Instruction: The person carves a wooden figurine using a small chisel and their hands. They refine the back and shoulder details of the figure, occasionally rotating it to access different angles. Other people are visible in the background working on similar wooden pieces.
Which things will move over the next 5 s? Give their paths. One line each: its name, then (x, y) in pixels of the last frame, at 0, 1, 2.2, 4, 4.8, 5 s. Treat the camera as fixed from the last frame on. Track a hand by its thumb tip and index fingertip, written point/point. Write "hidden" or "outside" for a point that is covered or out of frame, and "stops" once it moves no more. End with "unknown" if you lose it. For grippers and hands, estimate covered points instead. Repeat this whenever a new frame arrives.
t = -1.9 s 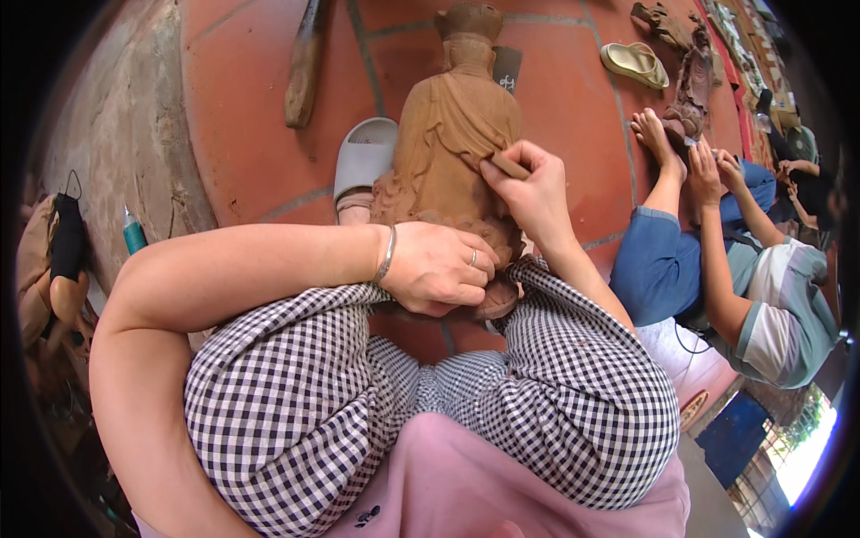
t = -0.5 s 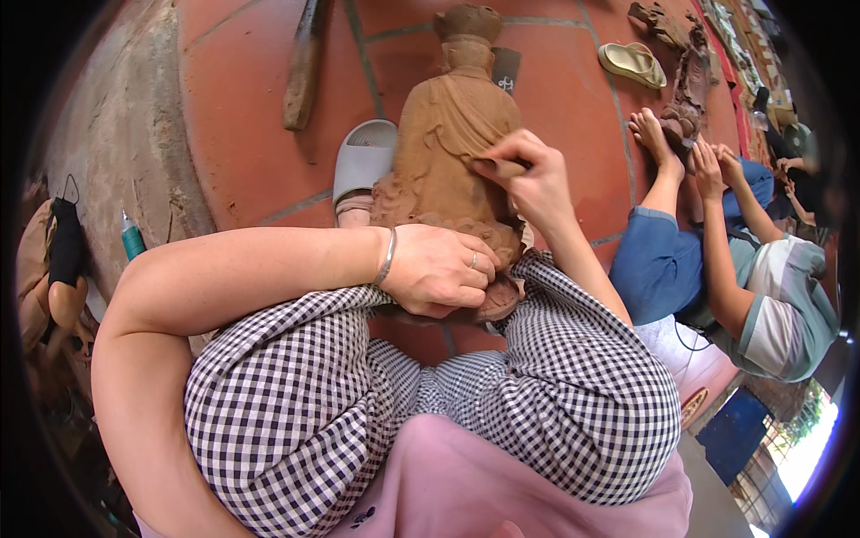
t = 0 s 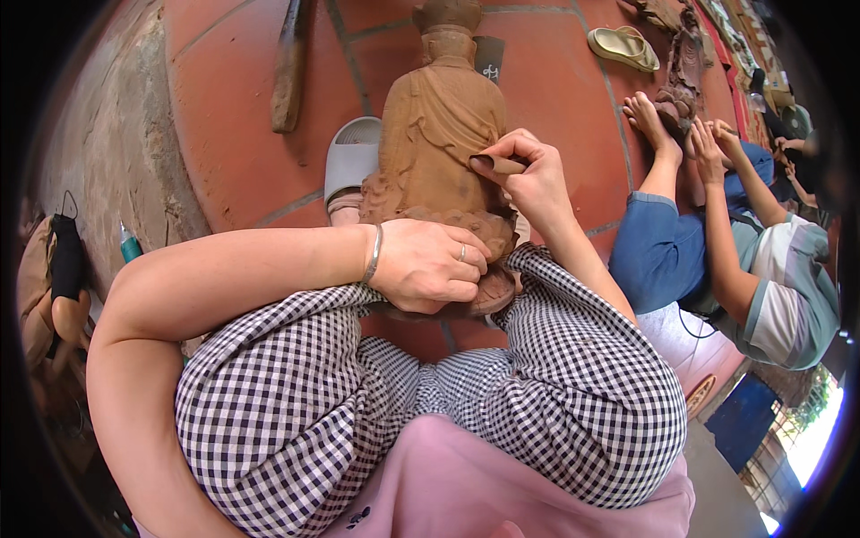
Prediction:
small folded brown sandpaper: (497, 164) hidden hidden (466, 146) (453, 202) (458, 189)
left hand: (441, 303)/(454, 291) (439, 294)/(466, 287) (434, 285)/(462, 287) (443, 297)/(462, 286) (435, 329)/(466, 296) (440, 327)/(469, 296)
right hand: (478, 165)/(485, 161) (496, 166)/(496, 152) (466, 179)/(462, 154) (477, 174)/(457, 144) (475, 217)/(446, 179) (498, 220)/(467, 192)

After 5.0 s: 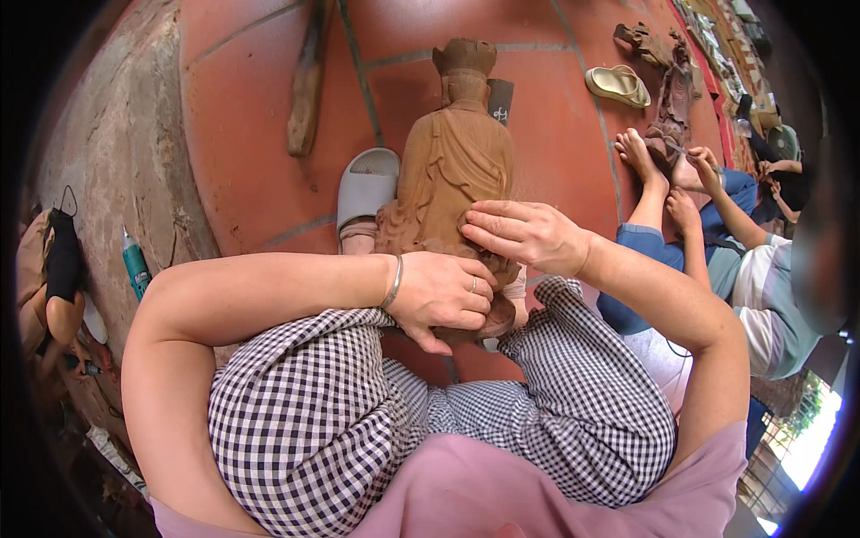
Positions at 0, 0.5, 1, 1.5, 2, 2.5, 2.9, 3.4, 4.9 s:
small folded brown sandpaper: (465, 222) (441, 187) (470, 217) (455, 195) (441, 189) (458, 198) (456, 186) (448, 188) (431, 226)
left hand: (446, 348)/(473, 320) (445, 349)/(467, 319) (455, 341)/(465, 317) (459, 337)/(467, 317) (453, 332)/(465, 315) (454, 328)/(465, 314) (455, 327)/(461, 314) (455, 328)/(461, 313) (450, 348)/(465, 317)
right hand: (500, 250)/(474, 225) (462, 227)/(443, 202) (481, 247)/(465, 217) (479, 231)/(457, 195) (467, 223)/(450, 197) (479, 222)/(460, 196) (473, 213)/(457, 191) (467, 228)/(462, 211) (464, 238)/(454, 230)

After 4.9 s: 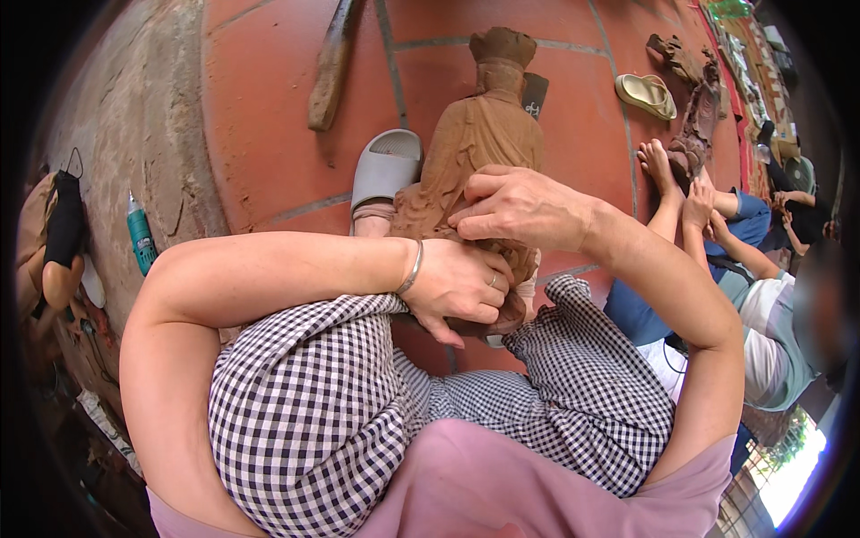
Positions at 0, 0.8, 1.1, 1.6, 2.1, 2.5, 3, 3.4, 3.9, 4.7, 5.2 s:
light brown carved wooden figurine: (477, 157) (476, 166) (477, 168) (474, 171) (487, 162) (481, 162) (484, 158) (475, 169) (474, 157) (470, 166) (461, 167)
small folded brown sandpaper: (454, 218) hidden hidden hidden hidden hidden hidden (490, 214) (471, 172) (484, 186) (477, 143)
left hand: (459, 344)/(478, 313) (459, 342)/(474, 315) (462, 337)/(478, 313) (461, 336)/(480, 315) (459, 326)/(489, 313) (448, 316)/(479, 311) (456, 314)/(482, 310) (462, 321)/(484, 311) stops
right hand: (487, 234)/(478, 224) (499, 243)/(484, 228) (516, 244)/(504, 227) (509, 245)/(489, 226) (477, 228)/(454, 214) (477, 240)/(460, 218) (477, 230)/(468, 215) (514, 237)/(496, 211) (493, 215)/(475, 181) (491, 217)/(477, 181) (485, 187)/(475, 147)

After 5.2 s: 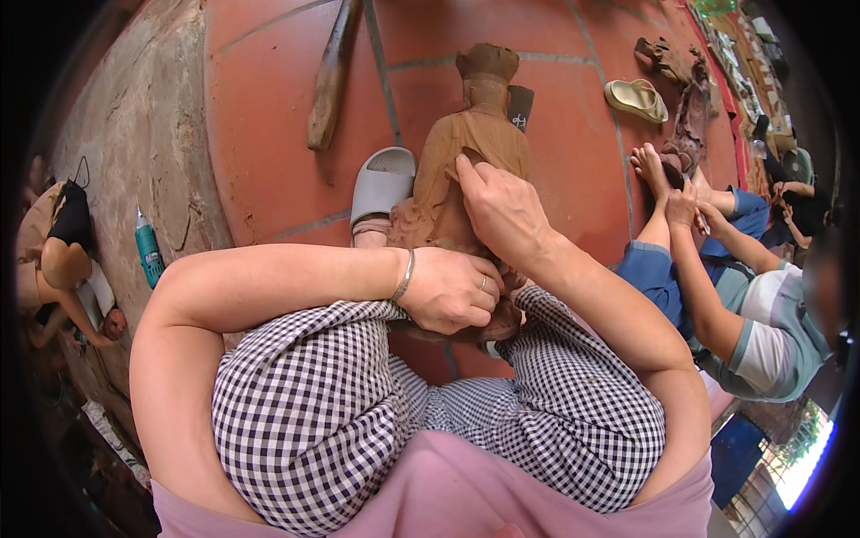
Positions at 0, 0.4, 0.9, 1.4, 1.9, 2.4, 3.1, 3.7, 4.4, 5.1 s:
small folded brown sandpaper: (468, 157) (479, 179) (473, 174) (478, 176) (471, 138) (486, 173) (480, 156) (479, 165) (527, 192) (500, 170)
right hand: (478, 199)/(467, 161) (494, 213)/(475, 178) (500, 209)/(478, 178) (498, 209)/(472, 168) (491, 182)/(466, 142) (484, 199)/(473, 173) (494, 194)/(478, 169) (492, 191)/(476, 167) (531, 216)/(514, 191) (514, 200)/(494, 175)

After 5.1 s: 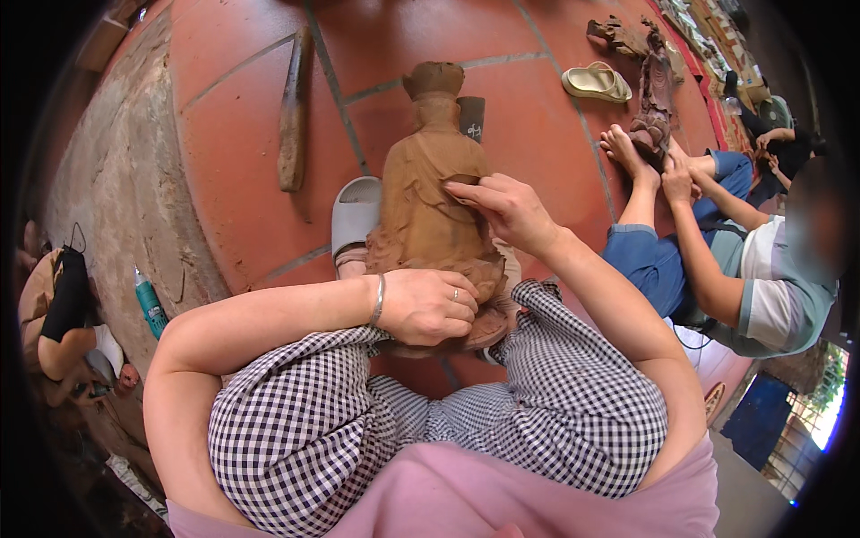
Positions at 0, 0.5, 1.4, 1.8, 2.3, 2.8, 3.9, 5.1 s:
small folded brown sandpaper: (460, 182) (467, 194) (408, 147) (409, 145) (416, 134) (432, 149) (453, 186) (435, 192)
right hand: (479, 208)/(454, 188) (482, 217)/(460, 194) (433, 169)/(418, 142) (432, 173)/(422, 153) (428, 167)/(420, 143) (438, 182)/(424, 148) (450, 210)/(444, 184) (455, 220)/(433, 197)

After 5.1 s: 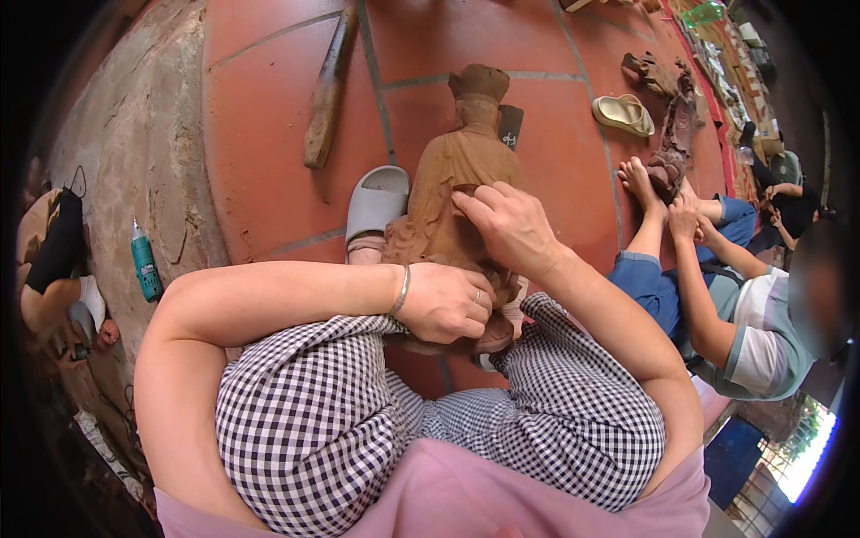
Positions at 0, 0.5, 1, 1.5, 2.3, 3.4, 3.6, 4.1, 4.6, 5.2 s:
small folded brown sandpaper: (465, 192) (468, 200) (464, 194) (514, 205) (474, 192) (502, 170) (493, 173) (485, 185) (470, 174) (465, 165)
right hand: (479, 223)/(462, 197) (481, 228)/(462, 197) (479, 226)/(463, 196) (510, 230)/(504, 208) (473, 209)/(469, 194) (502, 187)/(502, 179) (485, 179)/(494, 168) (470, 179)/(477, 182) (459, 161)/(474, 163) (458, 161)/(471, 163)

